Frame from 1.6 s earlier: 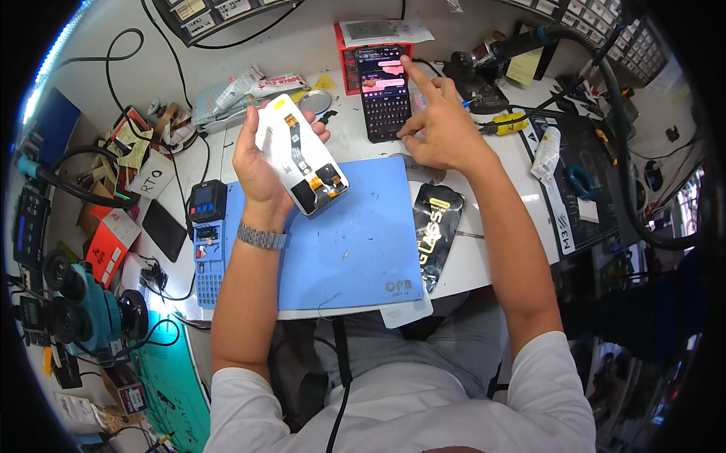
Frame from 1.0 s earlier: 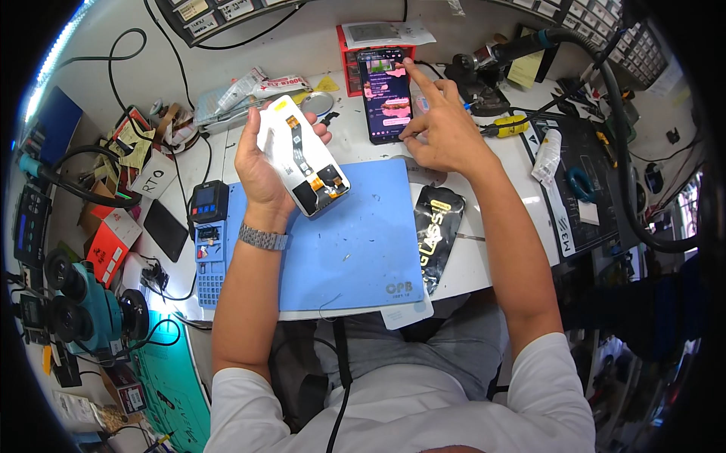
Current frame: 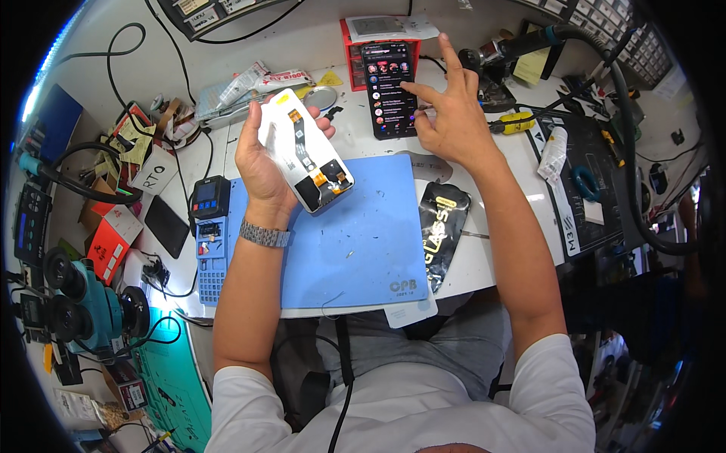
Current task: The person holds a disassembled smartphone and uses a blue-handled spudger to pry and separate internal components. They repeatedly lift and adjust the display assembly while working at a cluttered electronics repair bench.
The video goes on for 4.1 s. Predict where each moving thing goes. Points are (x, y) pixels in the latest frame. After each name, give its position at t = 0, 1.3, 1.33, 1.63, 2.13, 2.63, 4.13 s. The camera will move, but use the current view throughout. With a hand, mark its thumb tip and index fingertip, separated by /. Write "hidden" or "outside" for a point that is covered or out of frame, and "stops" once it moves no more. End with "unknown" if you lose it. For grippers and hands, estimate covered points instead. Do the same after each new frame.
right hand: (430, 114)/(406, 88) (437, 115)/(413, 83) (437, 115)/(413, 82) (432, 113)/(412, 79) (425, 107)/(408, 68) (418, 100)/(400, 62) (429, 99)/(422, 87)

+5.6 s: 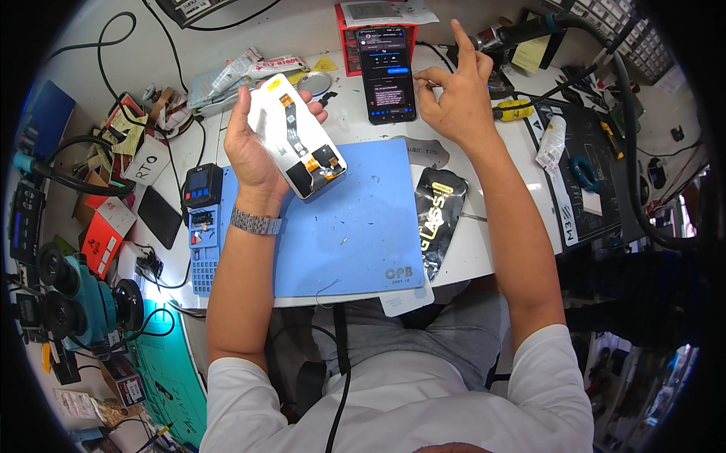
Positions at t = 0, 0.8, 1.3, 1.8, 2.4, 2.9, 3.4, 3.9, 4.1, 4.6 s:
right hand: (428, 87)/(420, 76) (429, 87)/(422, 76) (428, 88)/(420, 76) (429, 89)/(421, 77) (429, 89)/(421, 78) (429, 91)/(420, 79) (426, 90)/(418, 84) (425, 99)/(416, 89) stops

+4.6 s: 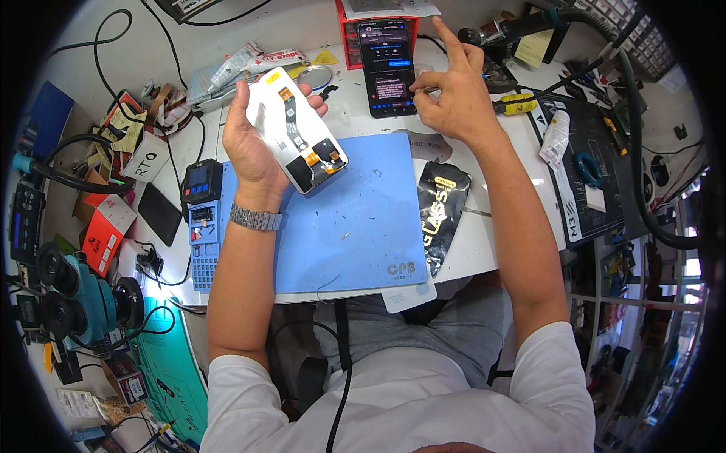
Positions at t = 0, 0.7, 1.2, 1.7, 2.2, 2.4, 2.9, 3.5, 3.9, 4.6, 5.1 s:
blue-handled spudger: hidden hidden hidden hidden hidden (429, 77) (480, 76) (457, 83) hidden hidden (475, 77)
right hand: (428, 95)/(418, 86) (426, 100)/(415, 94) (426, 104)/(416, 98) (426, 106)/(417, 99) (420, 107)/(409, 101) (418, 109)/(407, 102) (425, 100)/(416, 92) (397, 111)/(384, 99) (411, 99)/(398, 85) (426, 90)/(414, 75) (422, 105)/(412, 95)

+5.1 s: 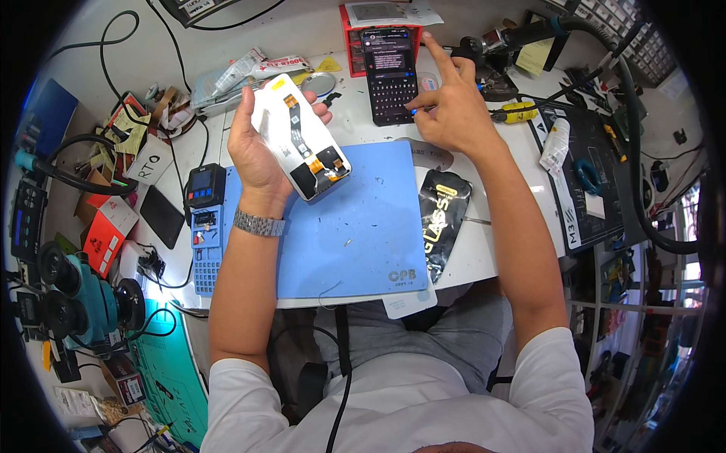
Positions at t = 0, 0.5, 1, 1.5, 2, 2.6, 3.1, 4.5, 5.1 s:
right hand: (424, 113)/(414, 103) (418, 116)/(402, 108) (410, 116)/(395, 105) (407, 112)/(389, 96) (423, 101)/(409, 88) (431, 104)/(423, 97) (430, 107)/(421, 100) (413, 115)/(400, 107) (406, 110)/(390, 97)

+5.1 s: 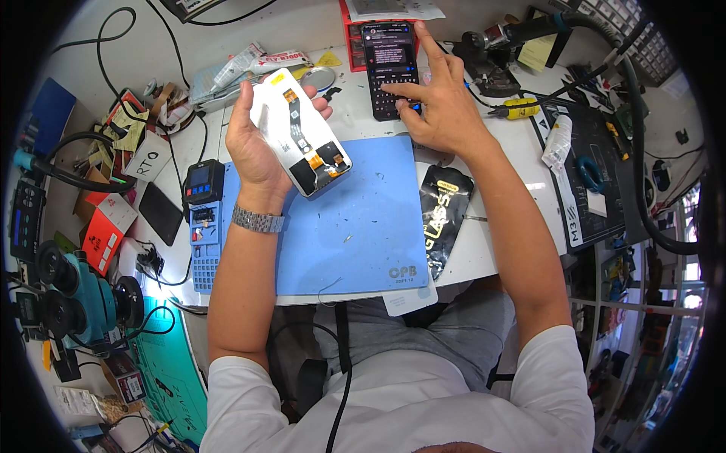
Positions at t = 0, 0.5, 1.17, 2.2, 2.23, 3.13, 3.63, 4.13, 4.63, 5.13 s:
smartphone display assembly with flex cable: (299, 133) (300, 132) (300, 132) (322, 143) (323, 142) (349, 171) (350, 173) stops
left hand: (241, 85)/(291, 77) (240, 85)/(292, 77) (241, 85)/(292, 78) (318, 100)/(333, 93) (321, 101)/(335, 94) (376, 134)/(380, 120) (373, 139)/(377, 117) stops
right hand: (406, 105)/(391, 91) (417, 100)/(404, 87) (422, 105)/(409, 97) (407, 85)/(393, 61) (403, 89)/(389, 65) (368, 122)/(358, 105) stops

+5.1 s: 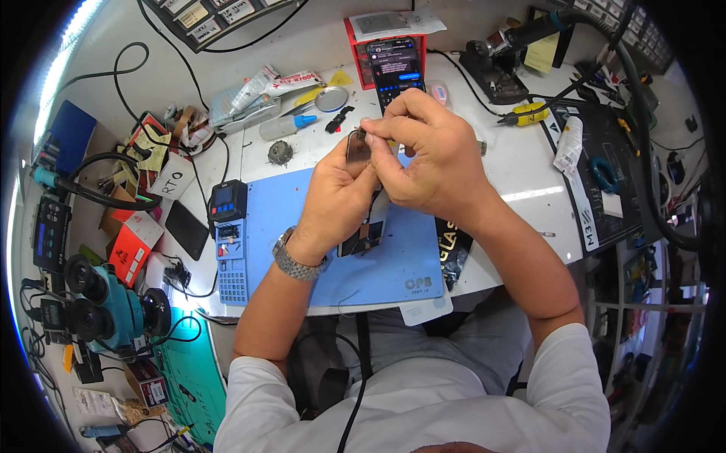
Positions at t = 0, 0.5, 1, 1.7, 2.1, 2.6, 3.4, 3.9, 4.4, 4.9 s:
smartphone display assembly with flex cable: (368, 193) (367, 192) (367, 193) (368, 194) (367, 194) (366, 194) (372, 193) (379, 198) (359, 180) (342, 171)
blue-handled spudger: hidden hidden hidden hidden hidden hidden (381, 140) (374, 161) (445, 88) (423, 99)
left hand: (383, 156)/(385, 134) (383, 159)/(385, 139) (383, 158)/(386, 136) (382, 162)/(385, 139) (385, 160)/(388, 136) (387, 163)/(388, 139) (387, 163)/(389, 140) (394, 192)/(396, 189) (369, 146)/(374, 121) (331, 125)/(345, 114)
right hand: (377, 143)/(367, 129) (380, 143)/(373, 129) (381, 143)/(375, 128) (376, 143)/(368, 129) (386, 139)/(376, 123) (376, 141)/(363, 123) (380, 160)/(382, 134) (380, 169)/(397, 150) (423, 95)/(438, 87) (409, 97)/(408, 79)

